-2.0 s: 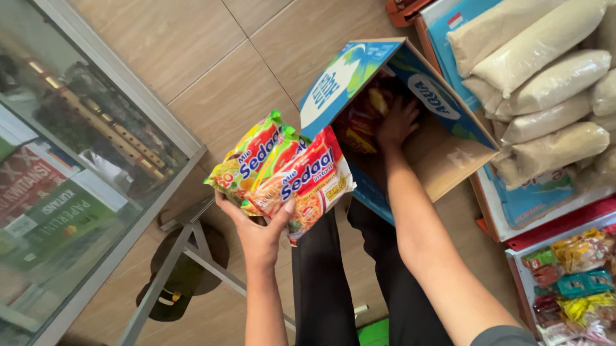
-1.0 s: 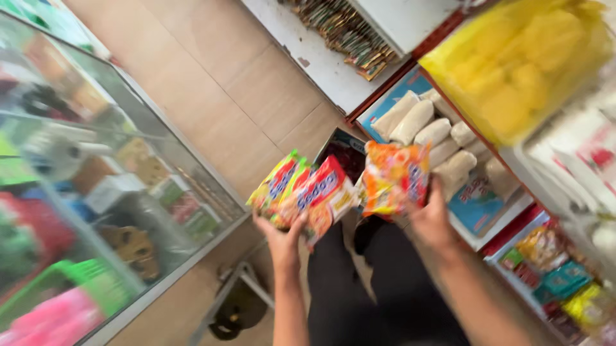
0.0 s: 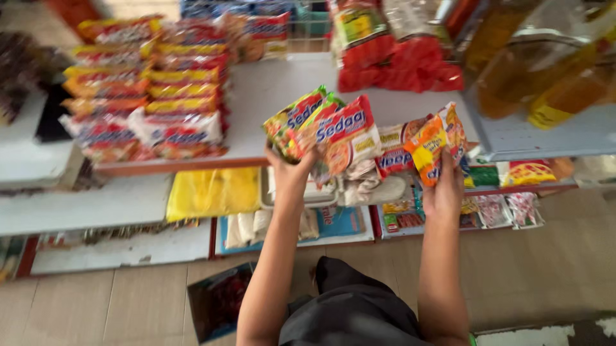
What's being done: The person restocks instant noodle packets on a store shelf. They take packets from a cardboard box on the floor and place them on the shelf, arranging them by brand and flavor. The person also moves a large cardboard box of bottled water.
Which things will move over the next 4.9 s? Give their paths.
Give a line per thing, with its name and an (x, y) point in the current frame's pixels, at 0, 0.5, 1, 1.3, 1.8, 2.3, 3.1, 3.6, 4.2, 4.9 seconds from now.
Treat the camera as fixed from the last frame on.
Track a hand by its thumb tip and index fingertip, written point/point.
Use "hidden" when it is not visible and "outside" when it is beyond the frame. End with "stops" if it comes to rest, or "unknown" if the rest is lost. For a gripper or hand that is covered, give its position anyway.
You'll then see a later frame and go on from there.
green Mie Sedaap noodle packet: (313, 123) (356, 114) (356, 111) (358, 118) stops
green Mie Sedaap noodle packet: (294, 115) (338, 101) (332, 98) (330, 104) stops
red and white Mie Sedaap noodle packet: (341, 137) (388, 116) (392, 116) (414, 129) (367, 158) (278, 187) (208, 217) (203, 213) (213, 213) (277, 172)
orange Mie Sedaap noodle packet: (438, 144) (446, 108) (450, 111) (480, 130) (439, 147) (317, 158) (235, 70) (244, 58) (247, 48) (247, 48)
red and white Mie Sedaap noodle packet: (397, 149) (409, 118) (417, 111) stops
left hand: (317, 148)/(275, 133) (380, 121)/(320, 103) (388, 134)/(369, 108) (398, 149)/(396, 125) (355, 160)/(335, 148) (275, 187)/(259, 179) (187, 220)/(179, 213) (182, 218)/(178, 211) (192, 214)/(189, 202) (243, 170)/(234, 156)
right hand: (447, 152)/(444, 143) (449, 114)/(466, 110) (452, 120)/(476, 116) (483, 139)/(507, 139) (464, 150)/(470, 124) (329, 163)/(328, 138) (254, 83)/(239, 56) (235, 101)/(224, 78) (237, 189)/(232, 174) (282, 178)/(291, 162)

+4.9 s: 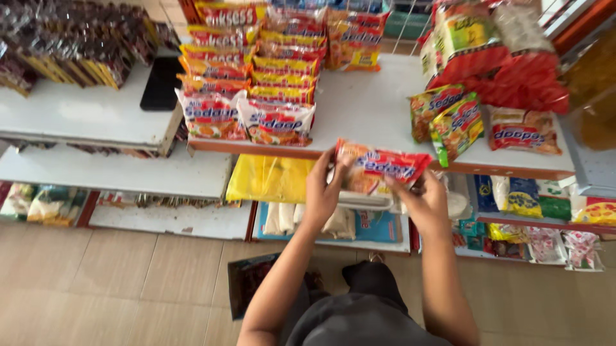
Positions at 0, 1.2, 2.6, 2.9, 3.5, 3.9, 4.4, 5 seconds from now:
red and white Mie Sedaap noodle packet: (380, 169) (354, 58) (359, 49) stops
red and white Mie Sedaap noodle packet: (524, 131) (524, 131) (527, 123) (543, 134) (405, 171) (361, 162) (352, 165) (352, 169)
left hand: (347, 161)/(338, 146) (359, 153)/(340, 129) (435, 158)/(434, 125) (452, 170)/(445, 140) (392, 165)/(381, 149) (346, 172)/(334, 160) (311, 173)/(316, 169) (307, 177)/(314, 173)
right hand: (390, 177)/(398, 161) (343, 96)/(347, 74) (514, 136)/(526, 125) (563, 150)/(572, 148) (457, 187)/(462, 175) (404, 178)/(395, 169) (393, 173)/(387, 163) (396, 169)/(392, 167)

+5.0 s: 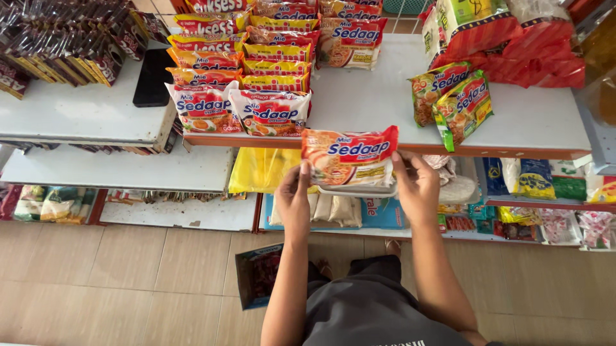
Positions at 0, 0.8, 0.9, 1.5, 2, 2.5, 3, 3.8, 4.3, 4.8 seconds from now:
green Mie Sedaap noodle packet: (463, 109) (463, 109) (463, 109) (463, 109) (463, 109) (463, 109) (462, 103) (353, 154) (359, 170) (367, 169)
red and white Mie Sedaap noodle packet: (350, 158) (365, 57) (354, 56) (352, 52) (355, 53) (355, 46) stops
left hand: (304, 169)/(311, 164) (344, 142)/(343, 134) (344, 142)/(343, 133) (346, 141)/(344, 132) (346, 143)/(347, 133) (347, 139)/(346, 132) (346, 139)/(346, 131) (338, 162)/(337, 155) (322, 150)/(332, 146) (323, 149)/(331, 155)
right hand: (395, 156)/(391, 154) (397, 68)/(397, 67) (386, 60)/(388, 60) (347, 70)/(386, 45) (349, 81)/(383, 47) (428, 130)/(448, 114) (447, 123)/(482, 105) (389, 165)/(412, 133) (397, 158)/(393, 153) (406, 157)/(400, 156)

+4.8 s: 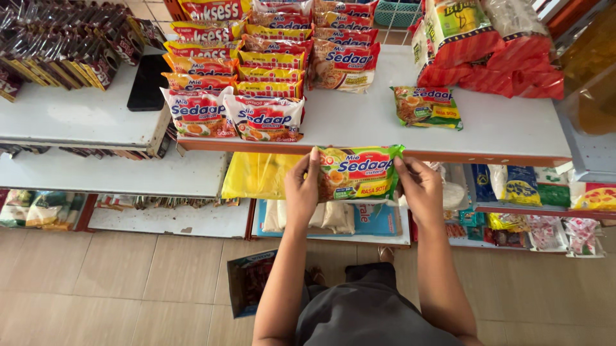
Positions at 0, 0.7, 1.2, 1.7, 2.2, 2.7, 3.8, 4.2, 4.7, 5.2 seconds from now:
green Mie Sedaap noodle packet: (358, 173) (389, 121) (344, 83) (340, 78) stops
green Mie Sedaap noodle packet: (426, 107) (426, 107) (426, 107) (426, 107) (426, 107) (426, 107) (372, 129) (372, 155) (362, 160) (364, 165)
left hand: (316, 153)/(324, 159) (345, 135)/(319, 108) (343, 135)/(323, 106) (343, 136)/(322, 106) (341, 136)/(322, 107) (337, 137)/(324, 107) (358, 145)/(350, 134) (349, 159)/(347, 148) (320, 136)/(334, 143) (328, 142)/(332, 147)
right hand: (396, 162)/(390, 161) (393, 136)/(411, 119) (348, 94)/(366, 82) (334, 96)/(356, 60) (333, 95)/(345, 62) (368, 114)/(402, 83) (354, 187)/(364, 170) (408, 154)/(410, 139) (405, 159)/(405, 156) (386, 173)/(395, 156)

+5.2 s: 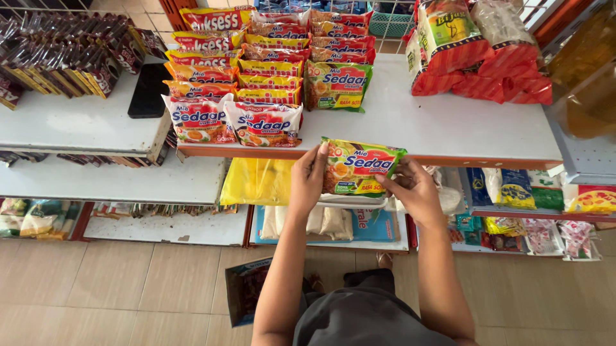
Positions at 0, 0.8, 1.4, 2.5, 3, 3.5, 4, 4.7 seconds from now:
green Mie Sedaap noodle packet: (361, 170) (345, 99) (339, 99) (341, 111) stops
left hand: (325, 148)/(329, 153) (332, 163)/(334, 141) (331, 163)/(336, 142) (323, 184)/(317, 160) (286, 333)/(276, 323) (272, 331)/(255, 326) (254, 306)/(237, 311) (254, 306)/(240, 309)
right hand: (382, 178)/(390, 162) (359, 106)/(372, 96) (337, 112)/(368, 85) (335, 117)/(379, 90) (305, 243)/(311, 231) (279, 300)/(270, 288) (273, 293)/(260, 272) (265, 299)/(262, 282)

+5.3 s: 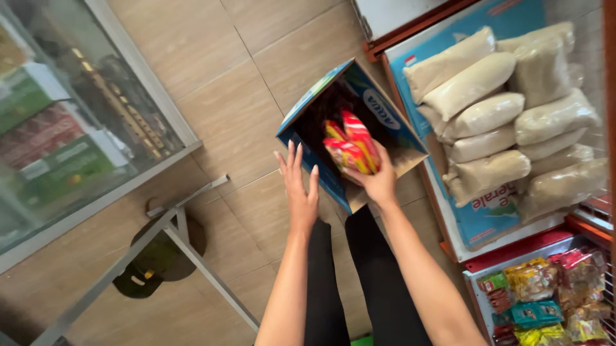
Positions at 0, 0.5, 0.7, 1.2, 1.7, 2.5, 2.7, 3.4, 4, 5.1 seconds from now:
red and yellow Sarimi noodle packet: (336, 135) (392, 213) (440, 277) outside outside hidden hidden hidden hidden hidden
pair of red and yellow Sarimi noodle packets: (356, 150) (462, 247) (524, 292) outside hidden hidden hidden hidden hidden hidden
left hand: (318, 170)/(301, 146) (372, 208)/(367, 157) outside/(402, 224) outside unknown
right hand: (344, 168)/(368, 138) (436, 284)/(451, 233) (515, 341)/(527, 272) outside unknown

